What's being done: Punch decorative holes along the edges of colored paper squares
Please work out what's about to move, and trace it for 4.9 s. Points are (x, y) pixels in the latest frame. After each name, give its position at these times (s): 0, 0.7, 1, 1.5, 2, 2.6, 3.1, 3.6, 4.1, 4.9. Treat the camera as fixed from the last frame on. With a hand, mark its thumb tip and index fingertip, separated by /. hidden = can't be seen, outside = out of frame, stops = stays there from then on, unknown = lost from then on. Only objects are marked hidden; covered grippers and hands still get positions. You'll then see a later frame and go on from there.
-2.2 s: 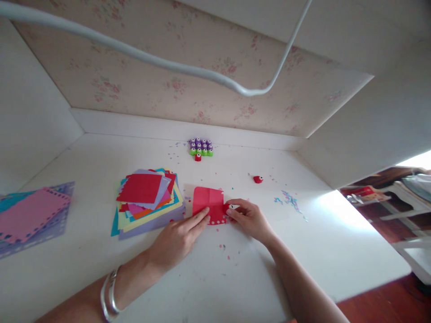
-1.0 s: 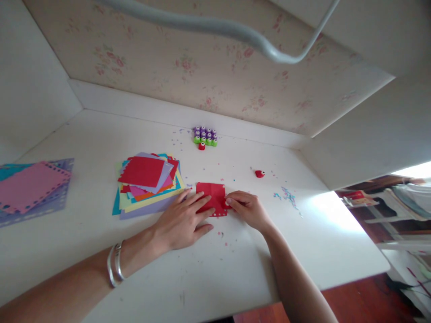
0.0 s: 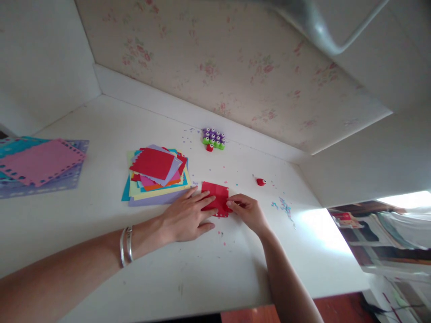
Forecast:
small red craft punch: (229, 206) (228, 205) (228, 205) (226, 205) (228, 206) (232, 206) (243, 205) (260, 194) (263, 181) (267, 182)
right hand: (229, 202)/(227, 203) (228, 202)/(228, 206) (227, 202)/(227, 206) (225, 203)/(223, 204) (225, 202)/(224, 205) (228, 204)/(227, 208) (242, 202)/(240, 205) (260, 194)/(257, 194) (262, 179)/(255, 175) (259, 178)/(254, 169)

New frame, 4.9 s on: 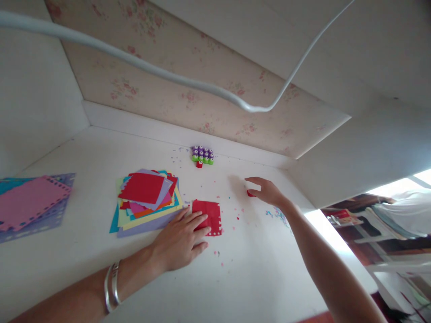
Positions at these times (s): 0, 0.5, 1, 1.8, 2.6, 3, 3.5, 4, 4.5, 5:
small red craft punch: (199, 164) (199, 164) (214, 182) (232, 202) (222, 210) stops
left hand: (208, 244)/(212, 230) (205, 237)/(209, 223) (204, 221)/(200, 200) (200, 212)/(198, 205) (198, 214)/(198, 203) stops
right hand: (249, 189)/(243, 180) (205, 169)/(199, 163) (216, 183)/(212, 178) (235, 207)/(235, 199) (223, 214)/(224, 204) (222, 215)/(223, 205) (222, 214)/(223, 205) (220, 215)/(222, 206) stops

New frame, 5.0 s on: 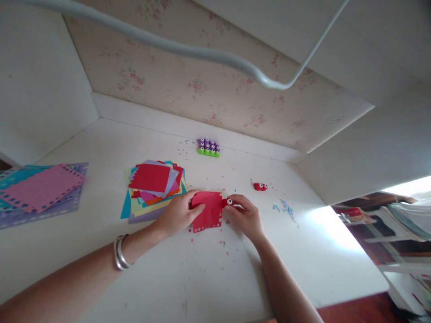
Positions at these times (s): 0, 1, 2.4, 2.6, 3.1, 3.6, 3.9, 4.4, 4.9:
red paper square with punched edges: (207, 210) (204, 206) (201, 205) (203, 207) (203, 203) stops
small red craft punch: (226, 203) (224, 203) (220, 207) (222, 205) (221, 206) stops
left hand: (204, 204)/(207, 193) (207, 201)/(203, 194) (201, 199)/(198, 189) (203, 202)/(200, 191) (206, 205)/(199, 188) stops
right hand: (226, 207)/(227, 200) (221, 209)/(225, 204) (219, 213)/(223, 205) (221, 211)/(223, 204) (219, 211)/(222, 204) (217, 215)/(221, 205) stops

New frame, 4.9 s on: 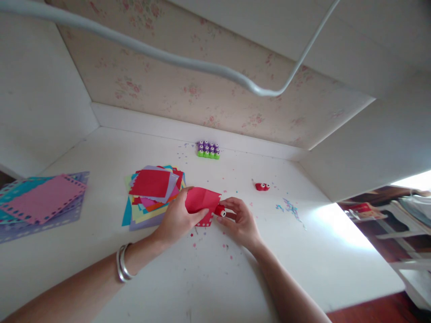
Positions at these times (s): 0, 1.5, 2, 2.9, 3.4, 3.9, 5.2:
red paper square with punched edges: (203, 205) (203, 207) (206, 215) stops
small red craft punch: (220, 211) (218, 210) (218, 212) (216, 217) (216, 217) (208, 217) (223, 220)
left hand: (206, 207)/(197, 190) (207, 208)/(200, 192) (206, 217)/(210, 197) (210, 230)/(217, 218) (210, 230)/(217, 218) (210, 232)/(214, 219) (222, 216)/(231, 220)
right hand: (219, 218)/(225, 203) (218, 216)/(221, 209) (220, 216)/(218, 208) (222, 210)/(221, 217) (225, 205)/(221, 208) (216, 207)/(214, 199) (222, 213)/(219, 219)

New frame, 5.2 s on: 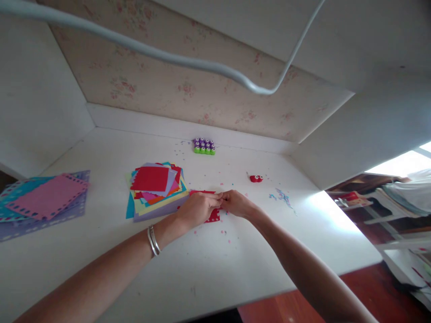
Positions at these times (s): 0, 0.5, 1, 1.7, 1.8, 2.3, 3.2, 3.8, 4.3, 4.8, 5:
red paper square with punched edges: (207, 204) (205, 206) (204, 207) (203, 205) (203, 205) (203, 204) (203, 205) (201, 204) (206, 217) (204, 216) (199, 205)
small red craft punch: (220, 203) (218, 206) (223, 205) (234, 197) (243, 185) (258, 178) stops
small green craft punch: (213, 151) (213, 151) (213, 151) (213, 151) (213, 151) (213, 151) (213, 151) (214, 153) (218, 173) (223, 193) (225, 193)
left hand: (220, 204)/(228, 208) (205, 212)/(210, 203) (203, 217)/(208, 209) (199, 214)/(206, 209) (201, 214)/(206, 207) (201, 214)/(205, 207) (202, 214)/(206, 208) (201, 212)/(199, 193) (196, 206)/(200, 195) (199, 210)/(202, 194) (196, 198)/(191, 186)
right hand: (220, 203)/(217, 209) (214, 200)/(228, 208) (220, 199)/(234, 206) (235, 198)/(230, 193) (245, 188)/(240, 182) (251, 179)/(247, 175) unknown

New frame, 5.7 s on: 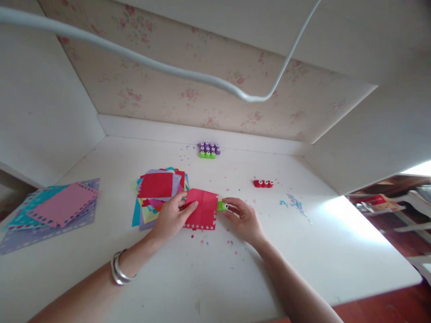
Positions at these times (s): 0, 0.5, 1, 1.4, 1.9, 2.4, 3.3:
red paper square with punched edges: (201, 209) (201, 209) (201, 209) (201, 210) (201, 212) (203, 217) (204, 218)
small green craft punch: (223, 205) (222, 208) (222, 208) (219, 210) (218, 210) (215, 213) (213, 216)
left hand: (197, 201)/(190, 193) (198, 202)/(194, 195) (198, 202)/(194, 195) (199, 204)/(194, 197) (199, 205)/(194, 197) (201, 211)/(200, 199) (207, 230)/(212, 218)
right hand: (223, 211)/(223, 201) (222, 213)/(223, 202) (222, 212)/(223, 203) (223, 214)/(219, 207) (222, 213)/(218, 207) (223, 207)/(219, 205) (218, 210)/(216, 213)

